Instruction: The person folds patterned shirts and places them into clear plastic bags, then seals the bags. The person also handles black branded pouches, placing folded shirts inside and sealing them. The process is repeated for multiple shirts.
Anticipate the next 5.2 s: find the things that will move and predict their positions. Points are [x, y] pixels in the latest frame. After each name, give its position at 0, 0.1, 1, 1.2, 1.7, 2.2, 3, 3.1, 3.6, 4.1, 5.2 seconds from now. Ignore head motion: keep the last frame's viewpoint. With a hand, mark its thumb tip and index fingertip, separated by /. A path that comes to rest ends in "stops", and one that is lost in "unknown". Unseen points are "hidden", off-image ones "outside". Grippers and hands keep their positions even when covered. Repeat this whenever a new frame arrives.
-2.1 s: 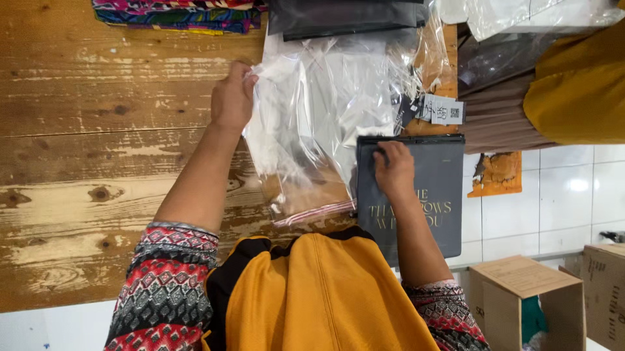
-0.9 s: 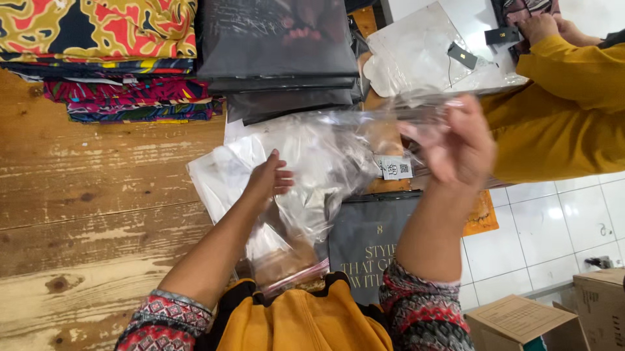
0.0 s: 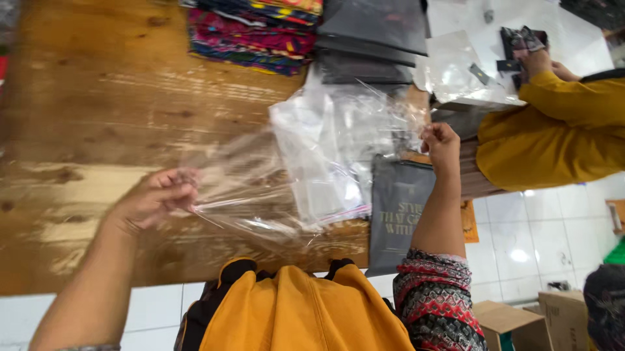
red and gold patterned shirt: outside outside outside outside outside outside outside outside outside [179, 71] [209, 214]
clear plastic bag: [254, 185] [216, 173] [91, 175] [79, 165] [9, 119] [51, 132] [72, 148] [67, 141] stops
crumpled clear plastic bag: [391, 119] [401, 122] [365, 129] stops
left hand: [190, 185]/[201, 173] [155, 186]/[167, 169] outside/[13, 165] outside [96, 177]/[92, 145] [30, 141]/[47, 130] [132, 137]/[138, 140] [132, 84]/[146, 96] outside [108, 30]/[155, 40] [150, 219]/[165, 190]
right hand: [427, 133]/[429, 132] [424, 140]/[425, 138] [164, 139]/[166, 141] [155, 130]/[153, 134] [128, 175]/[114, 160] [121, 161]/[122, 155] outside outside outside [228, 123]/[215, 113] [244, 230]/[247, 220]

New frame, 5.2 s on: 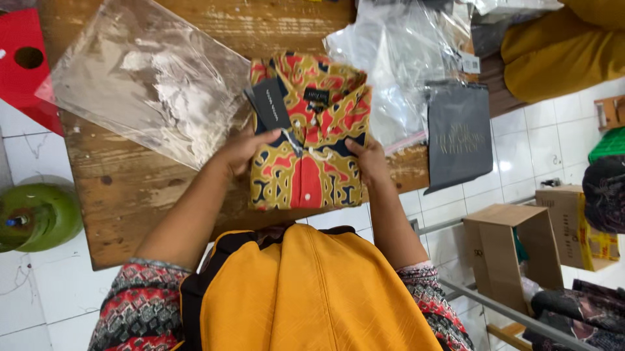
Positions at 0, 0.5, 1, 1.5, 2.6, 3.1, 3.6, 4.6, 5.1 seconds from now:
red and gold patterned shirt: [310, 135] [342, 128] [341, 123] [335, 115] [380, 124] [446, 94] [384, 135] [349, 141] [349, 135]
clear plastic bag: [146, 83] [146, 83] [146, 83] [146, 83] [177, 108] [171, 110] [263, 94] [298, 89] [263, 63]
left hand: [277, 136]/[273, 114] [299, 149]/[283, 112] [314, 152]/[293, 130] [309, 149]/[298, 138] [241, 152]/[239, 134] [228, 157]/[224, 131] [299, 119]/[318, 77] [304, 145]/[340, 93] [284, 136]/[304, 98]
right hand: [347, 143]/[345, 135] [377, 128]/[372, 123] [365, 107]/[364, 100] [330, 151]/[331, 128] [379, 136]/[375, 118] [428, 106]/[427, 85] [388, 157]/[383, 140] [373, 137]/[362, 128] [340, 137]/[333, 121]

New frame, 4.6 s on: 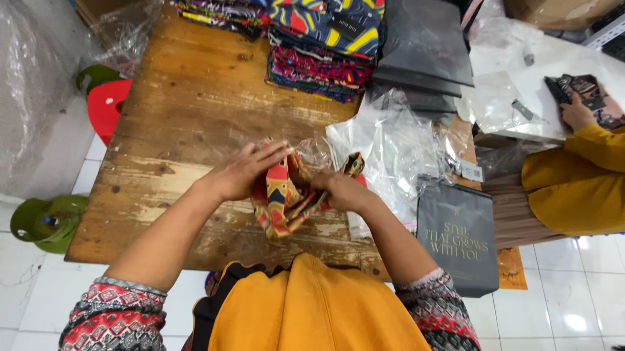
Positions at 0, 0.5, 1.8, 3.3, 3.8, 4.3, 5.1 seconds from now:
red and gold patterned shirt: [290, 193] [299, 191] [266, 164] [291, 202] [297, 171] [268, 169] [218, 184]
clear plastic bag: [278, 151] [259, 128] [235, 116] [286, 161] [296, 164] [274, 174] [219, 186]
left hand: [252, 186]/[285, 151] [244, 177]/[264, 151] [255, 173]/[225, 153] [258, 228]/[258, 224] [234, 161]/[244, 155] [166, 178]/[189, 163] [268, 162]/[249, 129]
right hand: [325, 201]/[315, 190] [299, 195]/[298, 182] [259, 190]/[264, 183] [338, 218]/[335, 221] [358, 151]/[354, 147] [363, 135]/[355, 133] [323, 206]/[321, 204]

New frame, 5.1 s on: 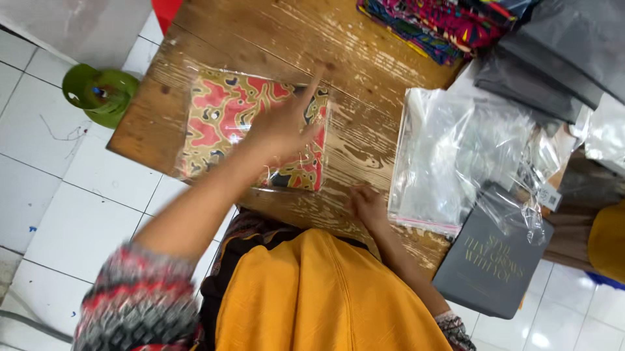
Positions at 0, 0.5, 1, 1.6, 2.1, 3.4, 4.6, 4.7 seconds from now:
red and gold patterned shirt: [254, 130] [257, 119] [248, 116] [312, 99] [296, 116] [282, 116] [287, 122] [289, 122]
clear plastic bag: [254, 130] [257, 119] [248, 116] [312, 99] [297, 118] [282, 117] [286, 124] [288, 124]
left hand: [317, 124]/[308, 77] [252, 168]/[242, 160] [245, 180]/[242, 177] [206, 120]/[200, 110] [270, 192]/[269, 180] [269, 187]/[267, 185] [273, 191]/[273, 185] [274, 192]/[272, 186]
right hand: [353, 186]/[351, 182] [331, 170]/[332, 162] [321, 131]/[327, 129] [412, 83]/[420, 88] [309, 183]/[307, 179] [282, 197]/[280, 201] [277, 202]/[279, 201] [278, 205]/[279, 204]

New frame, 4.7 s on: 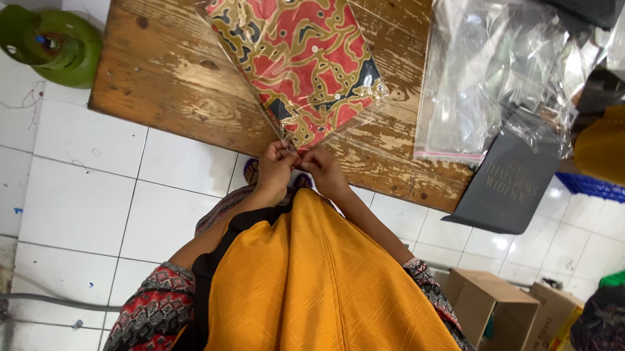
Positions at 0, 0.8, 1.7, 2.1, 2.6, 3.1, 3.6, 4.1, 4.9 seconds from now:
red and gold patterned shirt: [297, 60] [305, 66] [307, 66] [292, 70] [289, 86] [278, 84] [255, 74] [350, 89] [295, 27]
clear plastic bag: [297, 63] [305, 68] [307, 68] [291, 69] [289, 85] [278, 84] [255, 74] [349, 84] [294, 22]
left hand: [295, 150]/[290, 143] [294, 157]/[293, 150] [300, 164]/[304, 153] [290, 176]/[291, 169] [271, 171]/[265, 161] [257, 164]/[257, 170] [209, 146]/[213, 138] [239, 235]/[243, 129] [164, 85]/outside
right hand: [305, 166]/[306, 165] [318, 169]/[318, 167] [377, 122]/[369, 108] [374, 133]/[371, 124] [364, 125]/[365, 118] [362, 103]/[365, 89] [313, 143]/[301, 122] [487, 96]/[454, 67] [402, 60]/[392, 31]

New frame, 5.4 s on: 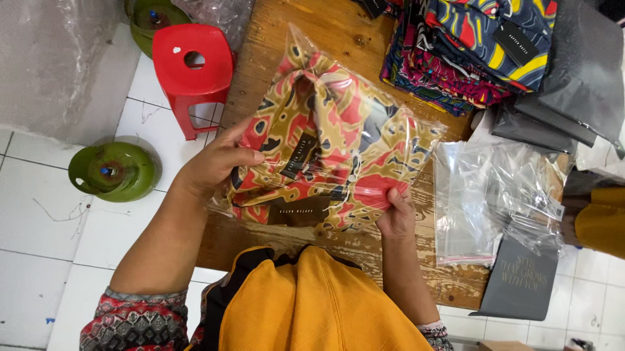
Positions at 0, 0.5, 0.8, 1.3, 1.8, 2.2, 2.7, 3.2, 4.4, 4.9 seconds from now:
red and gold patterned shirt: [327, 146] [322, 112] [314, 114] [317, 94] [285, 56] [293, 43] stops
clear plastic bag: [327, 143] [323, 109] [316, 112] [317, 95] [285, 57] [292, 43] stops
clear plastic bag: hidden hidden hidden hidden [486, 200] [486, 200] [486, 200] [493, 200] [290, 154] [299, 169]
crumpled clear plastic bag: [527, 200] [527, 200] [527, 200] [527, 200] [527, 200] [527, 200] [527, 200] [538, 216] [449, 208] [514, 255]
left hand: [258, 161]/[277, 119] [242, 92]/[271, 60] [244, 80]/[271, 52] [217, 22]/[219, 20] [290, 119]/[294, 95] [372, 125]/[370, 112] [450, 168]/[446, 141] [469, 187]/[467, 162] [239, 201]/[227, 199] [285, 217]/[279, 204]
right hand: [392, 192]/[389, 170] [375, 172]/[382, 152] [370, 170]/[377, 150] [334, 165]/[329, 157] [339, 155]/[336, 144] [511, 90]/[532, 87] [481, 200]/[485, 190] [540, 235]/[554, 233] [459, 213]/[449, 206] [379, 193]/[380, 173]

